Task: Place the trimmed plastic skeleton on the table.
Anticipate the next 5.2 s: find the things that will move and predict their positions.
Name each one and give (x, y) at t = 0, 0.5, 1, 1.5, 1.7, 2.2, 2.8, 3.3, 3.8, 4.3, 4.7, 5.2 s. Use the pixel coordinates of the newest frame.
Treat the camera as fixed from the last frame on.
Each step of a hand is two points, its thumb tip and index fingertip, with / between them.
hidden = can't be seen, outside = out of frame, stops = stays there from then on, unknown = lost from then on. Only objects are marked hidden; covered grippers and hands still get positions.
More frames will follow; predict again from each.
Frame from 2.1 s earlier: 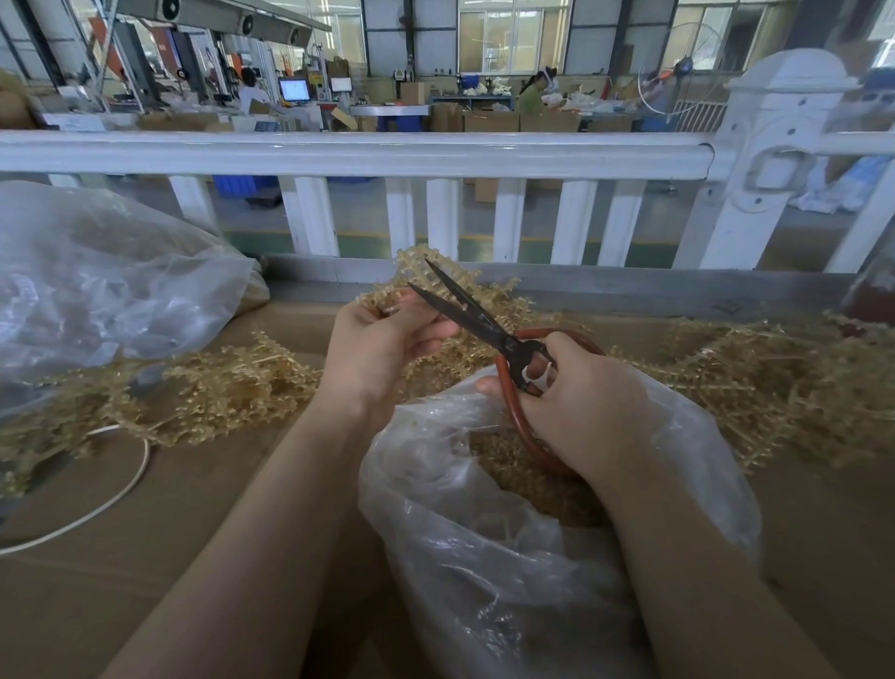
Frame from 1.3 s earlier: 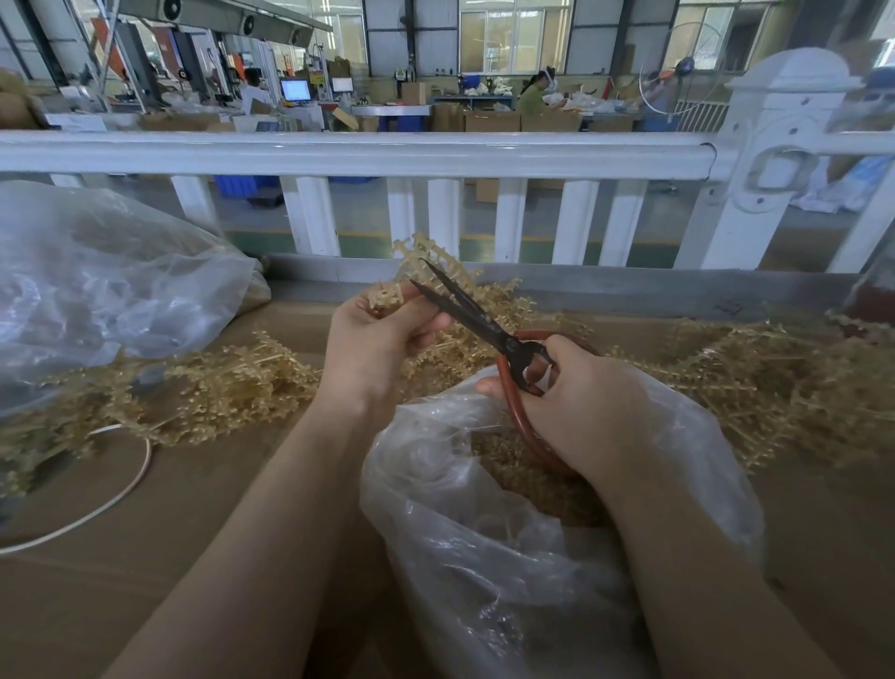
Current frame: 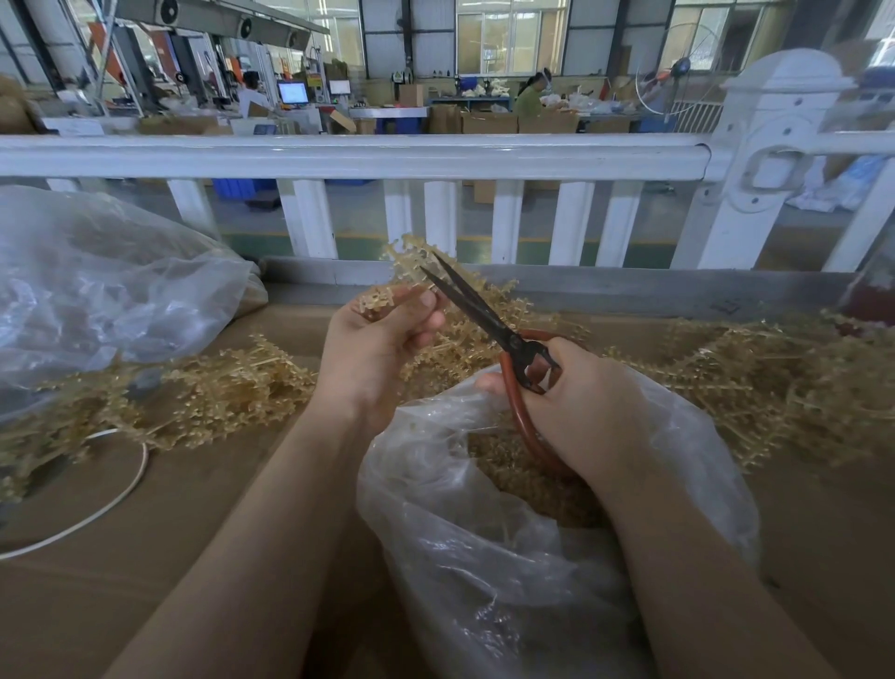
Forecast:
golden plastic sprig skeleton: (413, 276) (409, 283) (405, 285) (403, 285) (403, 284) (406, 291) (415, 302) (418, 310) (419, 309) (417, 297) (418, 298) (431, 320)
left hand: (432, 300)/(434, 297) (438, 314)/(420, 286) (437, 316)/(440, 298) (438, 314)/(437, 300) (437, 311)/(432, 298) (432, 314)/(432, 306) (443, 321)/(444, 311) (461, 324)/(463, 314) (462, 326)/(461, 316) (438, 302)/(449, 306) (432, 309)/(440, 306) (448, 322)/(456, 322)
right hand: (482, 377)/(524, 375) (478, 376)/(525, 372) (480, 377)/(524, 370) (475, 375)/(528, 375) (480, 374)/(545, 389) (479, 378)/(532, 384) (479, 374)/(523, 360) (483, 374)/(529, 371) (484, 372)/(522, 369) (484, 379)/(529, 378) (482, 383)/(525, 383) (485, 381)/(529, 377)

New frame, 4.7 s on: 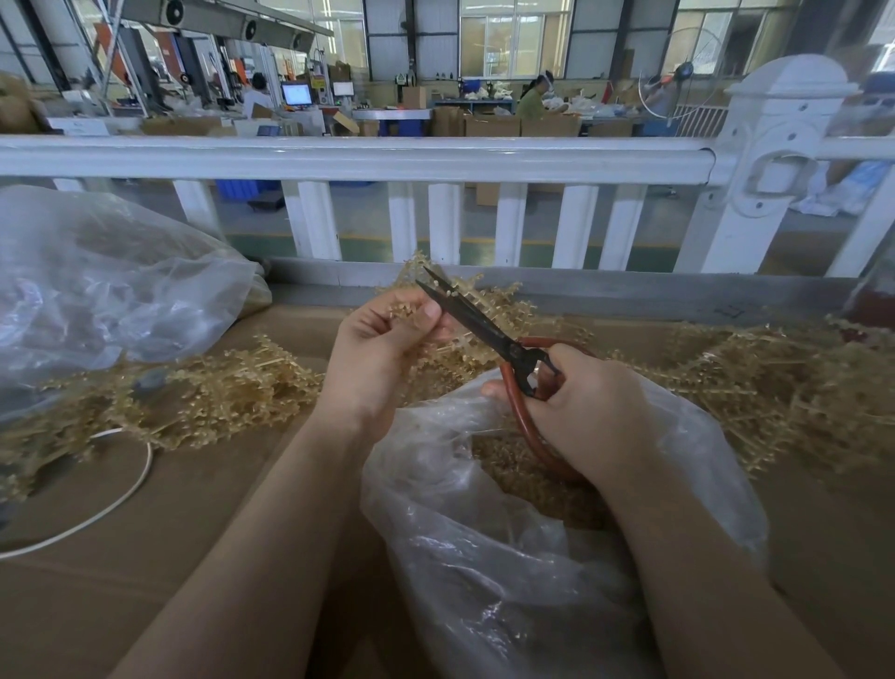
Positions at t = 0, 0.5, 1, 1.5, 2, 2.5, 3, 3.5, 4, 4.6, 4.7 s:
red-handled scissors: (519, 357) (520, 356) (520, 354) (519, 356) (519, 352) (541, 335) (519, 347) (530, 338) (540, 331) (552, 320) (553, 319)
golden plastic sprig skeleton: (424, 300) (436, 323) (441, 321) (442, 323) (441, 318) (444, 330) (469, 342) (478, 343) (482, 355) (474, 326) (470, 314)
left hand: (438, 312)/(446, 308) (453, 324)/(462, 325) (449, 321)/(456, 319) (449, 314)/(460, 314) (438, 308)/(449, 309) (424, 320)/(434, 319) (480, 327)/(495, 339) (489, 348)/(497, 354) (479, 352)/(466, 345) (480, 347)/(475, 300) (472, 335)/(461, 287)
right hand: (488, 386)/(529, 386) (490, 384)/(533, 380) (486, 387)/(531, 386) (484, 386)/(519, 376) (485, 385)/(530, 389) (502, 354)/(532, 358) (485, 371)/(510, 377) (503, 363)/(519, 372) (509, 355)/(526, 364) (508, 345)/(532, 339) (508, 344)/(532, 342)

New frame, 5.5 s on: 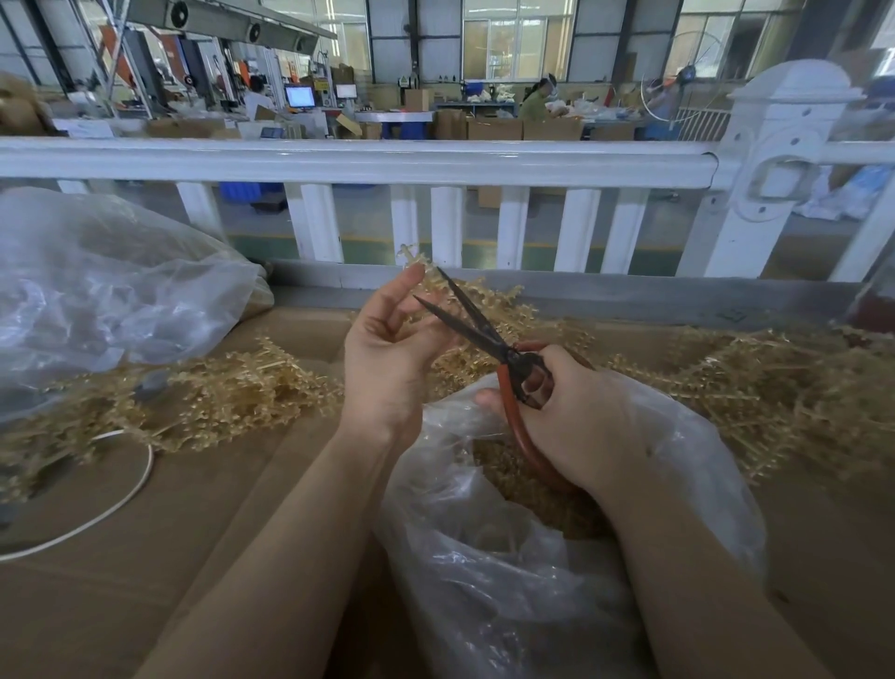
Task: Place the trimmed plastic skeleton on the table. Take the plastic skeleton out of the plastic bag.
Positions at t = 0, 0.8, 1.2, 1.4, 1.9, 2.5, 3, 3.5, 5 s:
red-handled scissors: (513, 361) (512, 361) (517, 357) (518, 357) (519, 358) (543, 335) (524, 347) (524, 352) (518, 361)
golden plastic sprig skeleton: (432, 294) (430, 288) (434, 292) (435, 292) (437, 291) (502, 352) (468, 316) (426, 294) (422, 292)
left hand: (458, 329)/(432, 272) (458, 323)/(424, 275) (473, 336)/(440, 283) (472, 338)/(441, 284) (473, 339)/(439, 284) (506, 354)/(492, 335) (467, 324)/(486, 333) (431, 304)/(450, 311) (421, 303)/(443, 305)
right hand: (476, 391)/(514, 369) (482, 393)/(526, 386) (480, 386)/(529, 378) (482, 384)/(534, 379) (486, 388)/(532, 390) (510, 358)/(518, 375) (504, 363)/(513, 379) (483, 378)/(525, 363) (483, 382)/(545, 395)

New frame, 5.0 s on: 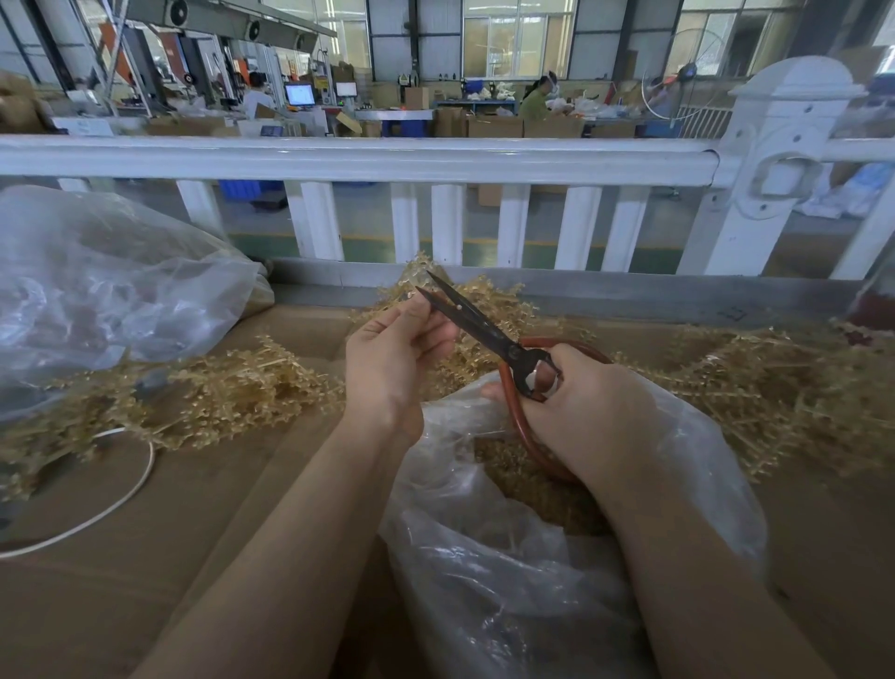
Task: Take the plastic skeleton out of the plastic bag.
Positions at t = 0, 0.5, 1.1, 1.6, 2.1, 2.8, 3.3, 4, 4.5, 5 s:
golden plastic sprig skeleton: (422, 288) (437, 283) (430, 298) (434, 304) (436, 304) (435, 305) (439, 306) (441, 306) (449, 316) (456, 329)
left hand: (422, 300)/(444, 302) (430, 297)/(452, 299) (436, 311)/(464, 302) (439, 315)/(463, 303) (439, 311)/(457, 305) (444, 313)/(455, 302) (452, 315)/(443, 297) (449, 311)/(465, 309) (447, 313)/(454, 306) (459, 321)/(470, 323)
right hand: (484, 379)/(546, 392) (492, 375)/(538, 373) (485, 375)/(535, 364) (488, 375)/(540, 376) (486, 375)/(535, 373) (488, 385)/(531, 380) (488, 387)/(545, 394) (487, 388)/(540, 391) stops

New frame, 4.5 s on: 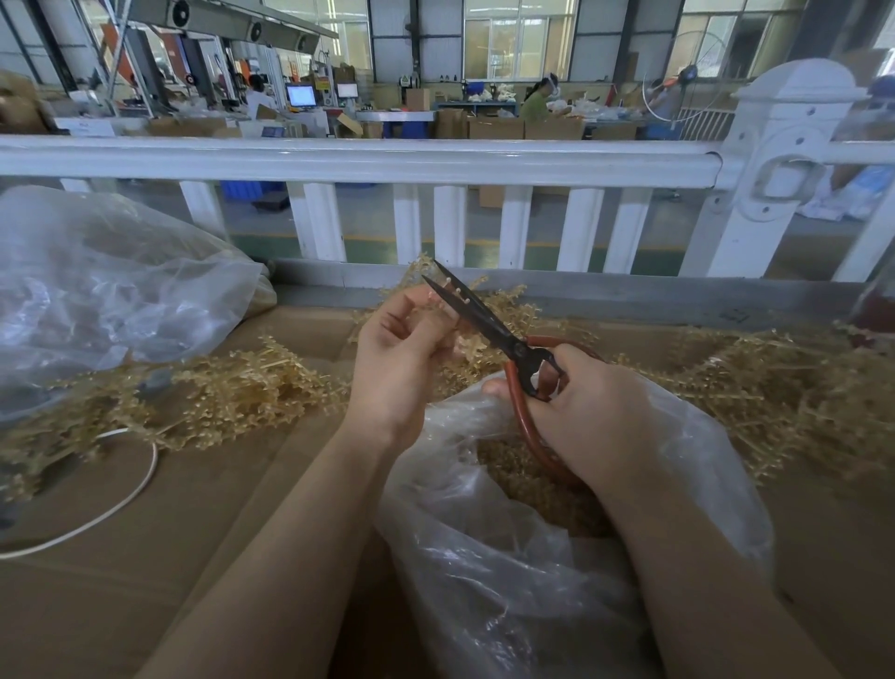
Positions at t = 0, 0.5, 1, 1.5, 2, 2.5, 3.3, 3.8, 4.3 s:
red-handled scissors: (523, 356) (525, 357) (522, 358) (525, 354) (526, 357) (541, 338) (544, 334) (555, 324) (567, 316)
golden plastic sprig skeleton: (453, 318) (459, 330) (466, 334) (471, 336) (472, 337) (480, 342) (492, 344) (504, 374) (495, 336)
left hand: (451, 314)/(458, 308) (462, 323)/(474, 324) (444, 311)/(456, 318) (457, 316)/(470, 321) (453, 315)/(463, 316) (456, 319)/(463, 320) (472, 330)/(461, 320) (518, 360)/(540, 376) (494, 323)/(487, 346)
right hand: (486, 387)/(539, 394) (492, 388)/(538, 391) (486, 390)/(543, 403) (491, 385)/(537, 400) (491, 387)/(546, 402) (508, 353)/(523, 391) (514, 369)/(522, 376) (521, 366)/(518, 352) (531, 337)/(523, 358)

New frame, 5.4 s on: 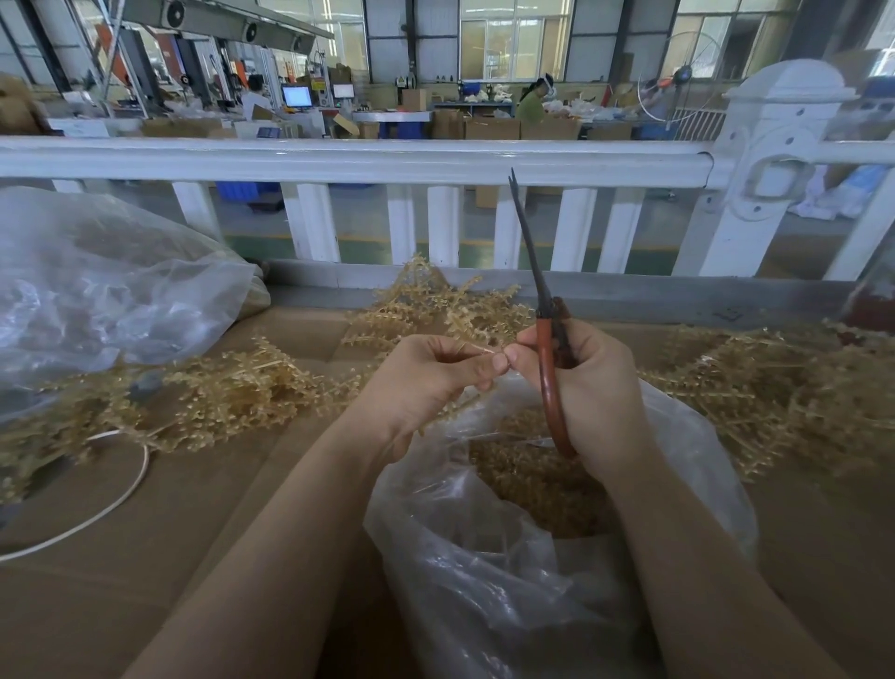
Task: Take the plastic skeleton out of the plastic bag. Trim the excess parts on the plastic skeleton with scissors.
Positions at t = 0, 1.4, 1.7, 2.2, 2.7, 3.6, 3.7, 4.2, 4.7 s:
red-handled scissors: (547, 318) (506, 367) (505, 368) (502, 368) (507, 366) (502, 370) stops
golden plastic sprig skeleton: (482, 361) (401, 317) (396, 317) (389, 314) (399, 311) (407, 328) (407, 329) (403, 325) (411, 333)
left hand: (511, 360)/(502, 375) (437, 328)/(408, 356) (436, 331)/(406, 360) (440, 332)/(401, 363) (428, 327)/(436, 336) (437, 349)/(445, 342) (439, 354)/(452, 346) (438, 359)/(452, 348) (449, 362)/(454, 352)
right hand: (504, 347)/(519, 338) (471, 403)/(497, 380) (469, 403)/(496, 383) (472, 406)/(492, 373) (476, 395)/(513, 395) (472, 408)/(509, 384) (473, 407)/(509, 384) (474, 405)/(500, 390) (464, 410)/(507, 391)

